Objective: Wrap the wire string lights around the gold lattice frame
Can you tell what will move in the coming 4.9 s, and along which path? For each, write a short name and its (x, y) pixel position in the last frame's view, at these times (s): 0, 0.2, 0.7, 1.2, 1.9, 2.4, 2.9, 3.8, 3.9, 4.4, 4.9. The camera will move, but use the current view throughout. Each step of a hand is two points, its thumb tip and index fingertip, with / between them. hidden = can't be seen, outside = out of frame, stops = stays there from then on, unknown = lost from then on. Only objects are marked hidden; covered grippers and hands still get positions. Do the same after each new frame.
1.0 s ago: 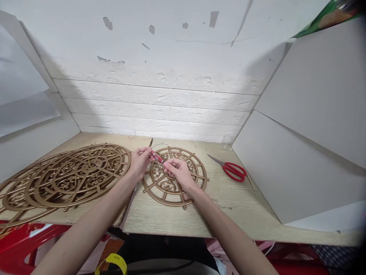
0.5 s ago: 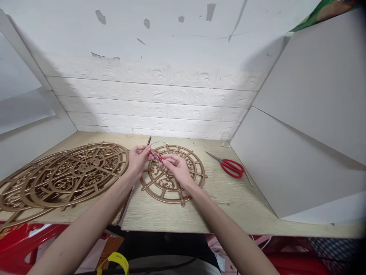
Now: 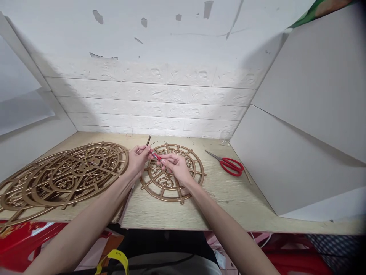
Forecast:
red battery pack: (156, 156) (154, 153) (152, 151) (152, 151) (156, 158) (150, 152) (151, 152) (152, 154) (152, 154) (155, 154) (156, 154)
right hand: (160, 160)/(159, 157) (165, 156)/(164, 156) (171, 153)/(169, 150) (164, 166)/(158, 165) (151, 171)/(150, 171) (153, 175)/(152, 172) (146, 181)/(144, 178) (164, 156)/(163, 157) (162, 157)/(162, 159) (159, 160)/(161, 161) (160, 159)/(163, 163)

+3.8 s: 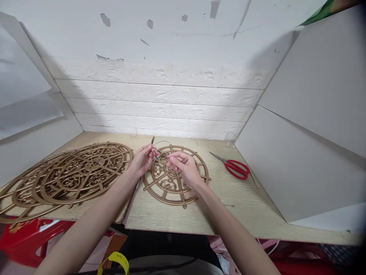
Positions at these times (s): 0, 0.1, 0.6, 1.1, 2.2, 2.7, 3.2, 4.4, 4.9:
red battery pack: (156, 154) (156, 154) (159, 155) (160, 155) (162, 155) stops
left hand: (152, 145)/(152, 146) (152, 145)/(152, 146) (155, 146)/(153, 147) (155, 147)/(152, 148) (158, 147)/(154, 148) (159, 148)/(156, 149) (157, 148)/(153, 149) (157, 150)/(157, 149) (156, 151)/(157, 150)

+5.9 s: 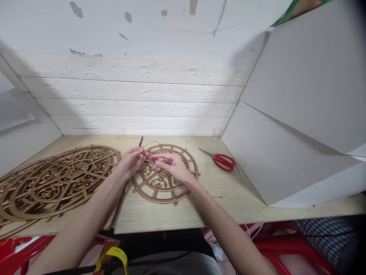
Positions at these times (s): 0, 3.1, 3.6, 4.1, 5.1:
red battery pack: (150, 157) (149, 160) (147, 160) (140, 155) (144, 157)
left hand: (143, 149)/(141, 149) (145, 149)/(142, 151) (143, 149)/(142, 151) (136, 148)/(137, 148) (137, 149)/(138, 149)

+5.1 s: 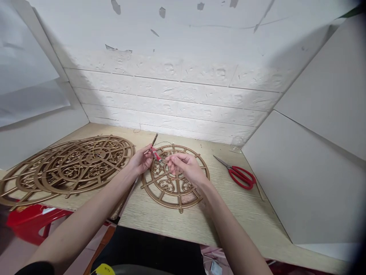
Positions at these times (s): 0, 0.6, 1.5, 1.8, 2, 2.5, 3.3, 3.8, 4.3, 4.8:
right hand: (170, 157)/(166, 160) (177, 155)/(176, 155) (180, 150)/(176, 147) (170, 161)/(168, 161) (163, 168)/(163, 170) (166, 164)/(165, 165) (164, 162)/(165, 166) (168, 162)/(164, 158) (167, 164)/(162, 163) (167, 164)/(163, 162)

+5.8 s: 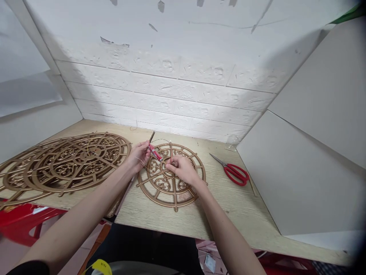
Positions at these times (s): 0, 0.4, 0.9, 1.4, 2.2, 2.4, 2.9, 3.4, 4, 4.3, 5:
right hand: (167, 165)/(166, 167) (173, 154)/(172, 156) (176, 152)/(175, 151) (169, 160)/(169, 159) (162, 164)/(163, 160) (167, 155)/(164, 154) (169, 157)/(165, 156) (186, 146)/(188, 140) (201, 139)/(202, 137) (213, 136)/(216, 135) (192, 144)/(190, 143)

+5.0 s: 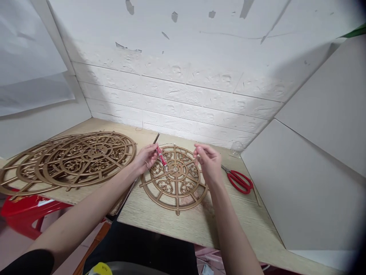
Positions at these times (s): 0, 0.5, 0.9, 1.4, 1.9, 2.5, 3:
right hand: (197, 148)/(195, 146) (166, 164)/(165, 168) (168, 162)/(168, 167) (170, 162)/(169, 166) (171, 162)/(168, 164) (179, 155)/(175, 158) (179, 158)/(176, 158)

